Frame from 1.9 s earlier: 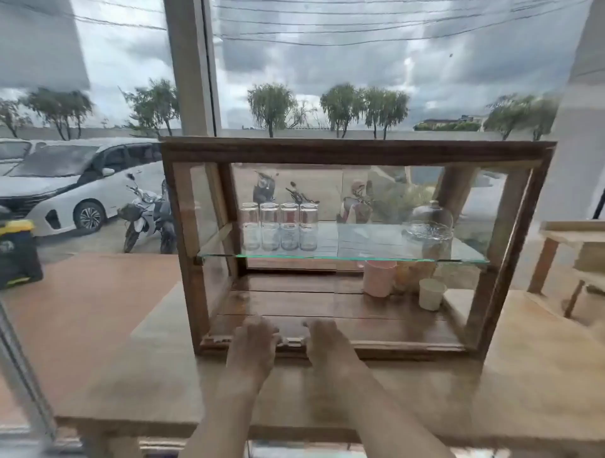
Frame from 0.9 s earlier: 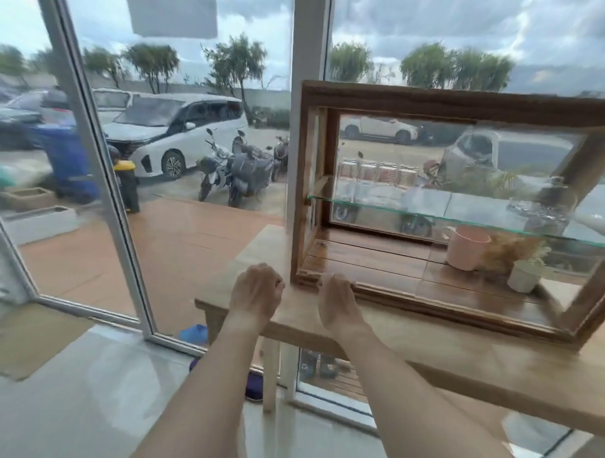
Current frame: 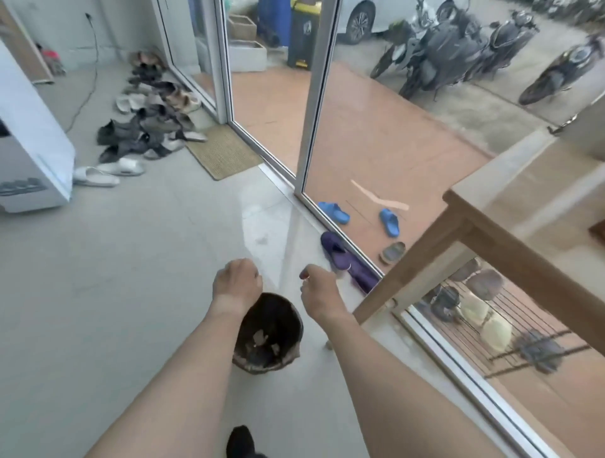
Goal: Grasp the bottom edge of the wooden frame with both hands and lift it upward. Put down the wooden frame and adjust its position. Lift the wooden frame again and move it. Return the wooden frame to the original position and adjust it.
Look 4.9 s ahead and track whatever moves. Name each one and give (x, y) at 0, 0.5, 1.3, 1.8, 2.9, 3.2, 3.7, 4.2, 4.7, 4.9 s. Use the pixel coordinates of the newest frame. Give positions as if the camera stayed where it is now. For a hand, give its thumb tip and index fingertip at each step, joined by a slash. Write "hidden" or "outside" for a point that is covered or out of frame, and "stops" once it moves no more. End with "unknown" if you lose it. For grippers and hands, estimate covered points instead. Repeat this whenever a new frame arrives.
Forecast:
left hand: (254, 274)/(251, 284) (284, 235)/(283, 238) outside outside (554, 203)/(549, 201) (402, 191)/(403, 192) (269, 248)/(277, 246) (271, 246)/(273, 249) (436, 179)/(434, 186) (538, 185)/(533, 185)
right hand: (304, 287)/(296, 279) (379, 255)/(368, 244) outside outside outside (469, 218)/(455, 217) (318, 266)/(314, 263) (343, 266)/(335, 263) (590, 204)/(570, 202) outside

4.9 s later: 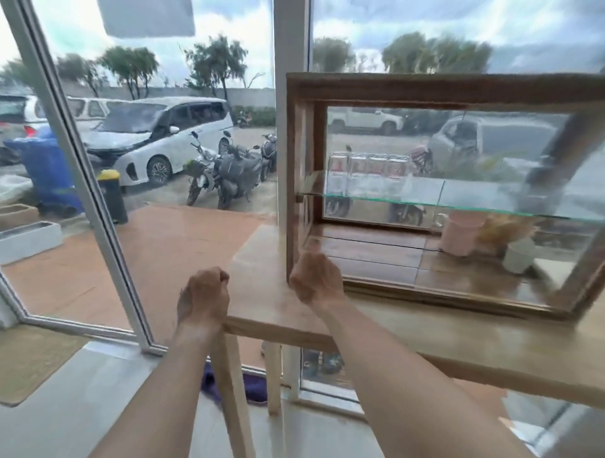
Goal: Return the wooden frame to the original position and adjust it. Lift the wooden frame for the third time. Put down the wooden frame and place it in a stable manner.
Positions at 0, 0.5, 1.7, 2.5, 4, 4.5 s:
left hand: (223, 280)/(225, 280) (303, 264)/(304, 271) (274, 268)/(271, 280) (38, 450)/outside (277, 311)/(273, 313) (380, 307)/(380, 309)
right hand: (304, 264)/(301, 259) (344, 264)/(343, 265) (329, 273)/(328, 282) (127, 424)/(116, 436) (374, 303)/(363, 308) (543, 287)/(531, 291)

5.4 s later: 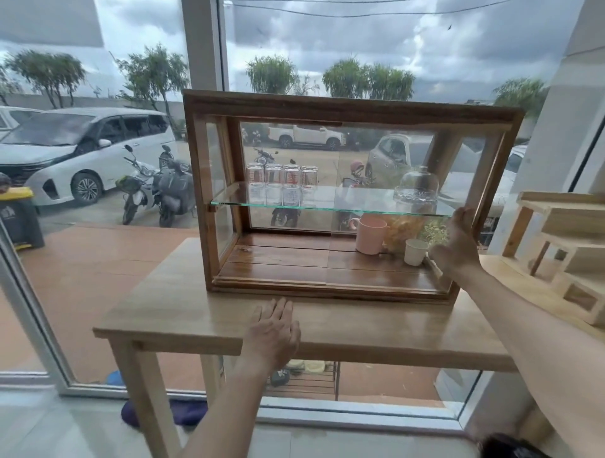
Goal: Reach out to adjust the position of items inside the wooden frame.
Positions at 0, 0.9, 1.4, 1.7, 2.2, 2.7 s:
sliding glass cabinet door: (402, 212) (378, 212) (329, 209) (303, 206) (282, 205) (276, 205)
right hand: (435, 254)/(457, 207) (397, 247)/(430, 205) (354, 248)/(380, 204) (332, 249)/(354, 203) (310, 253)/(330, 203) (303, 254)/(326, 204)

